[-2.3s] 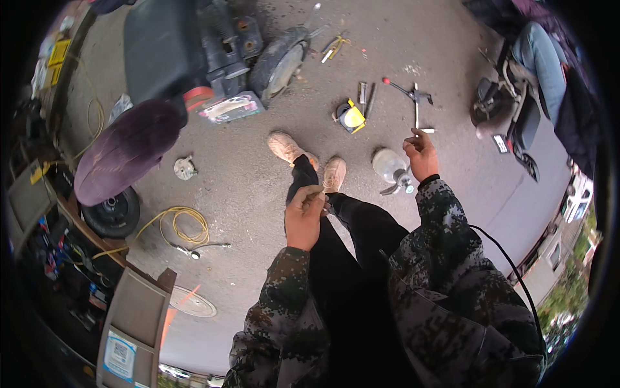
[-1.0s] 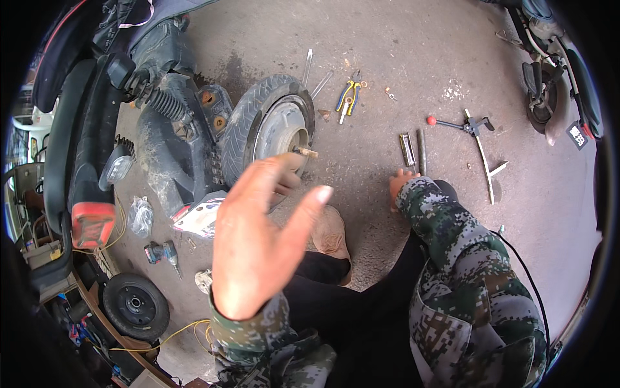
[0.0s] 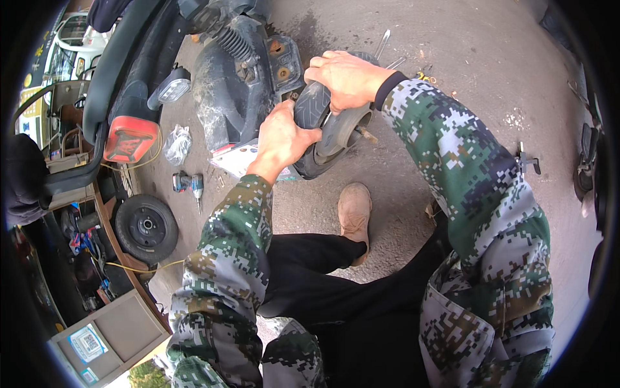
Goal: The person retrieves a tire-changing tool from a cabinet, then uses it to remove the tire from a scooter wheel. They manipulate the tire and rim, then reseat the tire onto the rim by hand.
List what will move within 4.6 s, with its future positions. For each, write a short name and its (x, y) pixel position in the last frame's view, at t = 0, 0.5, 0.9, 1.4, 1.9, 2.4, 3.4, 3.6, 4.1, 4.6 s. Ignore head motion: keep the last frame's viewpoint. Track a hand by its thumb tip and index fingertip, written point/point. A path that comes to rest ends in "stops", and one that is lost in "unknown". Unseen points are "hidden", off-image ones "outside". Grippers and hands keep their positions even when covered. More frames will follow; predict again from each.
scooter wheel with black tire: (331, 116) (328, 120) (333, 129) (327, 129) (340, 110) (344, 103) (335, 98) (326, 88) stops
left hand: (316, 131)/(295, 112) (316, 130)/(300, 114) (323, 137)/(309, 119) (321, 150)/(300, 132) (316, 116)/(296, 101) (302, 128)/(288, 112) (272, 94)/(261, 88) (270, 89)/(228, 84) (261, 113)/(253, 93) (260, 120)/(250, 95)
right hand: (338, 108)/(311, 80) (345, 111)/(322, 82) (353, 118)/(334, 89) (355, 111)/(335, 83) (365, 122)/(383, 110) (360, 102)/(365, 119) (360, 200)/(368, 196) (360, 193)/(366, 188) (364, 190)/(371, 185) (367, 190)/(372, 186)

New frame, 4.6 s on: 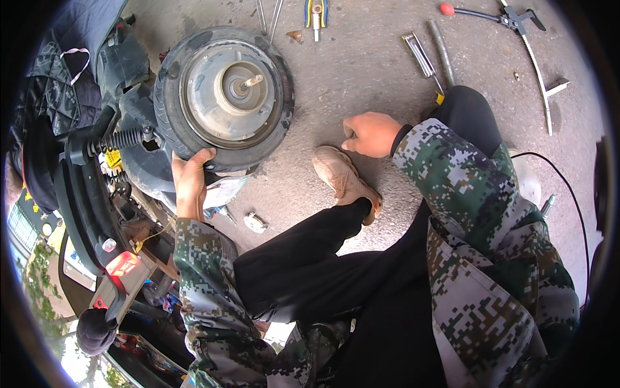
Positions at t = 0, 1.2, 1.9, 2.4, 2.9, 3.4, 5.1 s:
scooter wheel with black tire: (225, 99) (238, 95) (258, 107) (269, 95) (278, 93) (278, 120) (249, 145)
left hand: (210, 151)/(194, 133) (217, 118)/(208, 118) (261, 148)/(226, 140) (266, 162)/(234, 151) (278, 169)/(250, 159) (312, 184)/(270, 168) (256, 192)/(223, 171)
right hand: (347, 146)/(354, 136) (366, 146)/(371, 137) (320, 99)/(326, 76) (333, 112)/(343, 98) (320, 98)/(320, 94) (301, 36)/(267, 7) (249, 78)/(242, 77)

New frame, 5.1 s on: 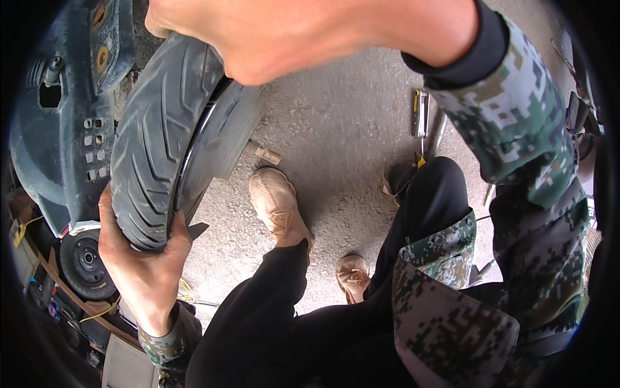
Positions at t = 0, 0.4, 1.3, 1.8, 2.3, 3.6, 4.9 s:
scooter wheel with black tire: (184, 141) (201, 115) (188, 111) (198, 121) (165, 118) (224, 109) (216, 109)
left hand: (171, 221)/(121, 175) (165, 201)/(127, 155) (162, 233)/(115, 189) (175, 240)/(126, 195) (136, 205)/(100, 148) (239, 144)/(226, 134) (221, 161)/(205, 149)
right hand: (251, 21)/(236, 16) (284, 27)/outside (273, 20)/(244, 4) (276, 32)/(257, 16) (274, 16)/outside (249, 59)/(191, 13) (220, 110)/(174, 75)

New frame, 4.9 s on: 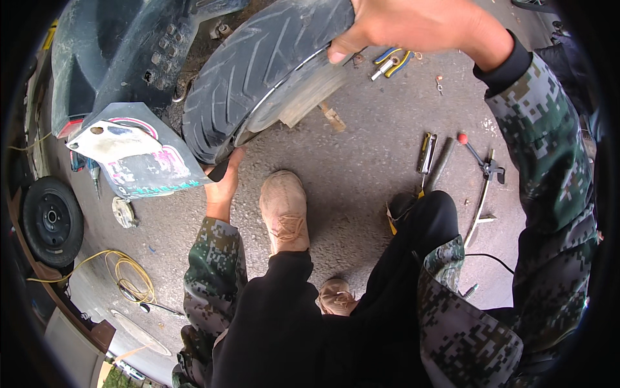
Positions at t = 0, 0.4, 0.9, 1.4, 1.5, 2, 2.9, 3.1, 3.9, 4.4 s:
scooter wheel with black tire: (269, 82) (274, 77) (275, 73) (269, 67) (291, 55) (281, 58) (299, 39) (294, 50) (274, 61) (290, 58)
curved steel tire lever: (383, 27) (383, 27) (383, 27) (383, 27) (383, 27) (378, 35) (371, 46) (400, 52) (472, 61) (411, 129)
left hand: (238, 146)/(225, 130) (236, 146)/(226, 130) (255, 145)/(243, 126) (247, 140)/(237, 127) (268, 180)/(260, 170) (257, 38)/(241, 14) (243, 60)/(239, 23) (251, 54)/(244, 22) (263, 42)/(255, 10) (257, 46)/(235, 5)
right hand: (322, 57)/(296, 14) (356, 35)/(311, 18) (362, 10)/(311, 14) outside/(302, 2) (348, 2)/(304, 0) (320, 16)/(273, 2) (392, 52)/(394, 49) (433, 80)/(435, 80) (389, 45)/(377, 15) (462, 280)/(467, 151)

